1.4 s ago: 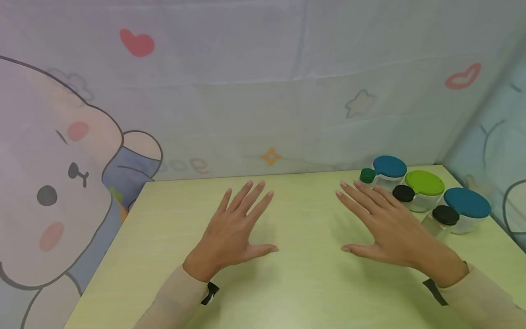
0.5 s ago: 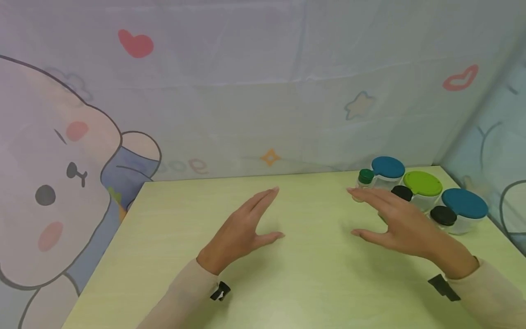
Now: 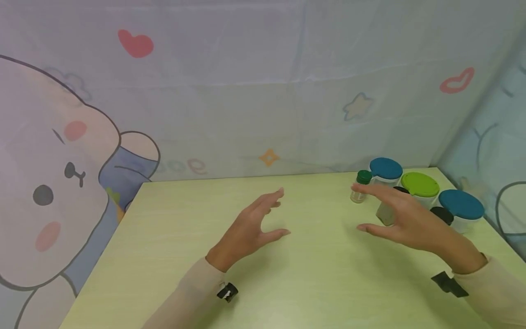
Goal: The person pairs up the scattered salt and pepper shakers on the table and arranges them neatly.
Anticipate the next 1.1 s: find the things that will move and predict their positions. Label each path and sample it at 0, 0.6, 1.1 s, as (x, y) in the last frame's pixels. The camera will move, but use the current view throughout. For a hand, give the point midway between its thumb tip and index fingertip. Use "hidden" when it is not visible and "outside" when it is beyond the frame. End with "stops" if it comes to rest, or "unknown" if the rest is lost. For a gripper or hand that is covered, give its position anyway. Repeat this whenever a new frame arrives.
left hand: (283, 209) (289, 208) (296, 206)
right hand: (350, 206) (359, 198) (367, 190)

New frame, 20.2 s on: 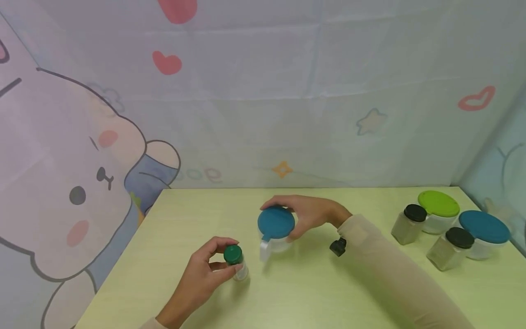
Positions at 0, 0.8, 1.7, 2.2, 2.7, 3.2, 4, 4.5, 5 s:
clear seasoning container with blue lid: (276, 229) (263, 232) (253, 230) (249, 228) (245, 227) stops
right hand: (271, 221) (259, 223) (248, 222) (245, 220) (241, 219) stops

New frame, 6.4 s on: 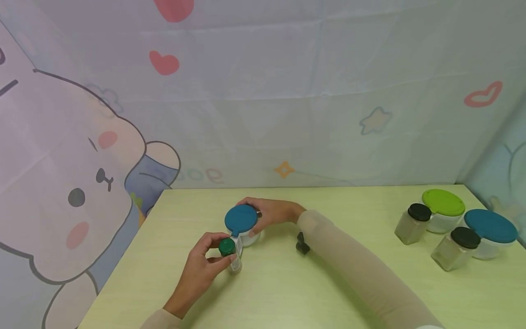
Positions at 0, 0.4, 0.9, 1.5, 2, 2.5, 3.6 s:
left hand: (233, 241) (234, 241) (235, 240) (234, 240) (234, 240) (233, 240) (232, 223)

